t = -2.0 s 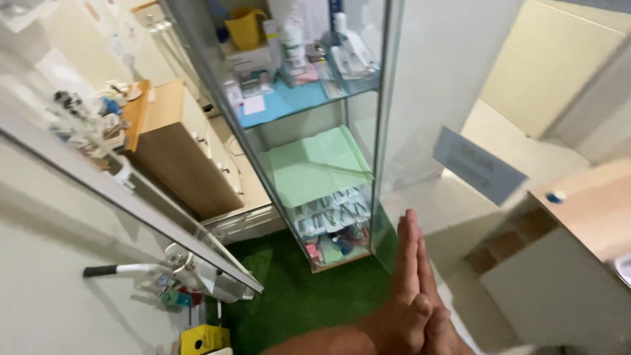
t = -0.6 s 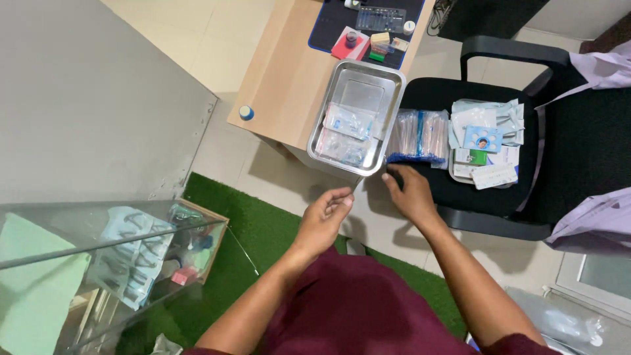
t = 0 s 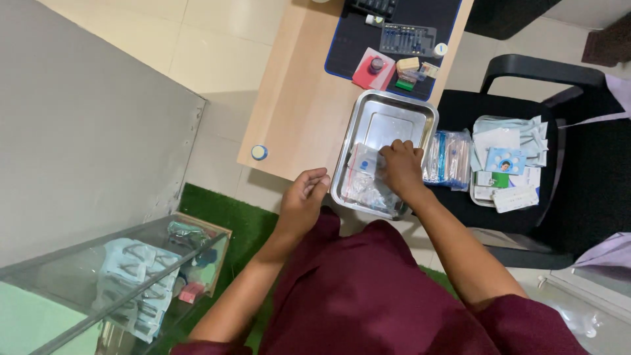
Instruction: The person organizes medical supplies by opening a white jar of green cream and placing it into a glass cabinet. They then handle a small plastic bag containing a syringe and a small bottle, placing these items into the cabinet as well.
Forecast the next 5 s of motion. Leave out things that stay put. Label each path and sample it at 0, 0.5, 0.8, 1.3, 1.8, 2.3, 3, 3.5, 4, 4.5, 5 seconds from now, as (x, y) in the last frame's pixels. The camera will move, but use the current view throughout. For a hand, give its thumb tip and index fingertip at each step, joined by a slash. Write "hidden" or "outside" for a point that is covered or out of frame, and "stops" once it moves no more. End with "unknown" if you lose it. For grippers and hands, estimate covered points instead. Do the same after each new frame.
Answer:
clear zip bag with blue-and-white card: (368, 162) (377, 148) (393, 135) (384, 154) (378, 167) (367, 152) (385, 161) stops
stack of pink and red sheets: (374, 71) (374, 71) (374, 71) (374, 71) (374, 71) (374, 71) (360, 54) (365, 57) (364, 61) (338, 61) (288, 75)
small dark blue jar: (376, 65) (376, 65) (376, 65) (376, 65) (376, 65) (376, 65) (367, 45) (375, 59) (374, 62) (364, 59) (320, 80)
left hand: (327, 180)/(327, 171) (374, 160)/(372, 144) (389, 124)/(393, 115) (377, 176)/(376, 152) (371, 181)/(371, 160) (364, 152)/(365, 139) (358, 74)/(350, 55) (364, 73)/(346, 51) (360, 72)/(344, 57) (332, 66)/(329, 62) (282, 81)/(281, 80)
right hand: (382, 172)/(382, 157) (380, 165)/(383, 152) (409, 135)/(415, 113) (394, 151)/(395, 143) (396, 152)/(398, 148) (384, 130)/(387, 121) (374, 50)/(378, 27) (375, 62)/(379, 45) (372, 67)/(378, 55) (365, 65)/(370, 49) (319, 81)/(318, 73)

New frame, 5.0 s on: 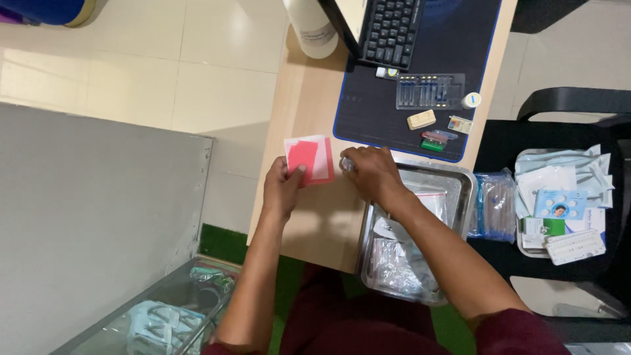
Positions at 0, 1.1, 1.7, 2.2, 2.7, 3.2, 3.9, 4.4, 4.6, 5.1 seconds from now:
stack of pink and red sheets: (309, 160) (394, 256) (407, 261) (414, 264) (423, 270) (425, 266) (395, 263) (343, 252) (326, 240) (280, 203)
left hand: (303, 166)/(300, 162) (361, 241)/(378, 239) (362, 241)/(381, 228) (357, 227)/(390, 218) (390, 237)/(416, 238) (406, 256)/(416, 239) (383, 261)/(385, 246) (341, 255)/(344, 237) (322, 247)/(321, 230) (274, 211)/(276, 194)
right hand: (346, 168)/(344, 158) (395, 283)/(438, 256) (488, 282)/(488, 261) (472, 287)/(465, 262) (466, 281)/(456, 254) (468, 262)/(450, 236) (402, 265)/(396, 247) (354, 258)/(350, 236) (333, 250)/(333, 228) (330, 186)/(340, 179)

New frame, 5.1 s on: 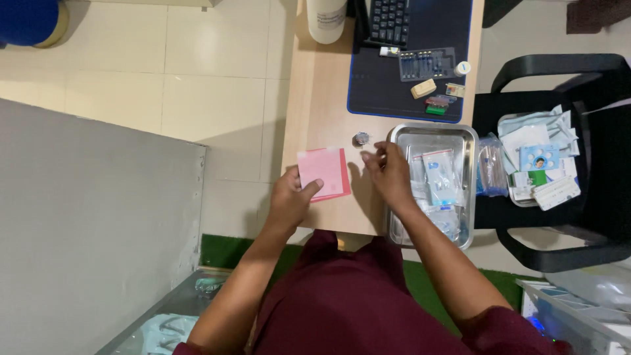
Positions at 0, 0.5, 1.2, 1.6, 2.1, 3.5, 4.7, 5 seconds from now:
tiny zip bag with red-tipped burs: hidden (352, 142) (376, 131) (405, 146) (463, 175) (512, 179) (487, 162) (510, 174)
left hand: (319, 182)/(317, 167) (313, 179)/(295, 147) (314, 170)/(299, 145) (404, 160)/(405, 131) (447, 171)/(447, 167) (495, 206)/(495, 170) (474, 162)/(472, 157) (502, 178)/(498, 170)
right hand: (364, 157)/(371, 151) (359, 147)/(358, 124) (385, 127)/(385, 124) (420, 142)/(411, 138) (466, 186)/(460, 157) (533, 184)/(528, 180) (516, 186)/(509, 179) (512, 191)/(505, 174)

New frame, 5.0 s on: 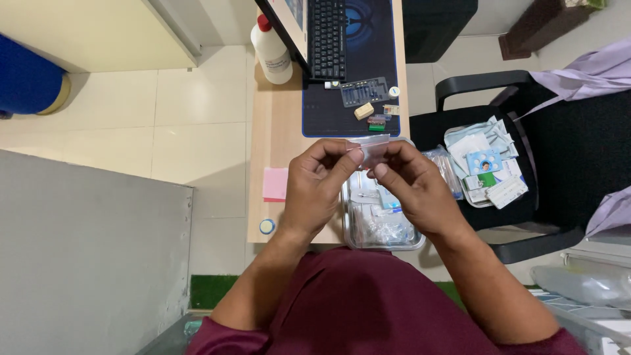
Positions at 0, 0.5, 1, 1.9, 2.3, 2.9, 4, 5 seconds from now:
tiny zip bag with red-tipped burs: (370, 155) (373, 158) (368, 157) (360, 137) (352, 168) (346, 159) stops
left hand: (356, 156)/(358, 153) (361, 157)/(363, 150) (351, 152)/(353, 138) (353, 160)/(356, 143) (342, 166)/(348, 157) (339, 164)/(340, 152) (339, 157)/(340, 144) (345, 158)/(347, 147)
right hand: (377, 169)/(373, 158) (372, 180)/(366, 160) (377, 171)/(369, 165) (367, 161)/(364, 144) (363, 165)/(359, 155) (349, 160)/(347, 149) (351, 163)/(347, 149) (351, 159)/(350, 155)

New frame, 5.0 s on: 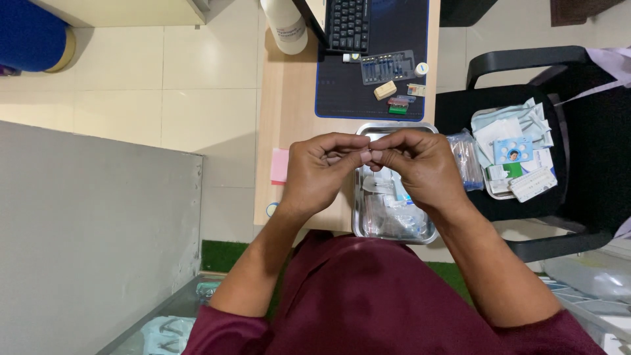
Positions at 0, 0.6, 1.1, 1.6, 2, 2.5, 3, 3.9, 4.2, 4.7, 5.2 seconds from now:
small dark blue jar: hidden (331, 140) (342, 137) (368, 149) (368, 163) (368, 170) (376, 182) (374, 182) (377, 173) (382, 171) (317, 180)
tiny zip bag with red-tipped burs: (370, 151) (384, 144) (402, 145) (401, 152) (400, 159) (398, 170) (386, 179) (386, 170) (386, 166) (385, 164) hidden
left hand: (366, 155)/(368, 141) (333, 134)/(326, 108) (344, 145)/(344, 126) (370, 163)/(364, 129) (369, 173)/(362, 131) (371, 177)/(354, 142) (383, 191)/(369, 156) (384, 187)/(374, 166) (383, 183)/(374, 160) (393, 185)/(376, 150) (333, 184)/(315, 166)
right hand: (371, 155)/(371, 149) (389, 144)/(388, 140) (404, 146)/(403, 141) (385, 155)/(380, 146) (381, 177)/(378, 163) (408, 174)/(408, 166) (390, 187)/(387, 176) (388, 185)/(388, 177) (390, 178)/(391, 162) (401, 176)/(399, 157) (477, 151)/(474, 147)

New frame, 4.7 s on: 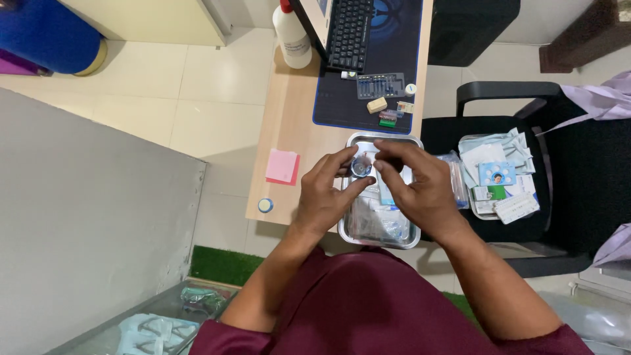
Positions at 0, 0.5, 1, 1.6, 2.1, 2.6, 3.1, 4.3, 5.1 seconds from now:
small dark blue jar: (361, 167) (304, 174) (309, 173) (309, 213) (304, 229) (340, 200) (256, 273) (257, 285) (254, 272)
tiny zip bag with red-tipped burs: (364, 160) hidden hidden (306, 214) (299, 232) (338, 216) (261, 268) (269, 285) (263, 269)
small vial with white cap and blue mark: (410, 90) (410, 90) (410, 90) (410, 90) (410, 79) (366, 178) (270, 275) (279, 276) (253, 250)
left hand: (370, 180)/(357, 147) (319, 179)/(303, 161) (323, 178)/(305, 161) (322, 215)/(301, 201) (314, 228)/(291, 219) (351, 209)/(333, 179) (275, 281)/(257, 252) (284, 288)/(258, 266) (276, 256)/(247, 252)
right hand: (375, 167)/(374, 150) (453, 163)/(451, 160) (438, 152)/(436, 149) (424, 101)/(424, 97) (411, 87)/(409, 74) (380, 190)/(357, 164) (287, 283)/(267, 253) (289, 288)/(278, 262) (270, 256)/(241, 243)

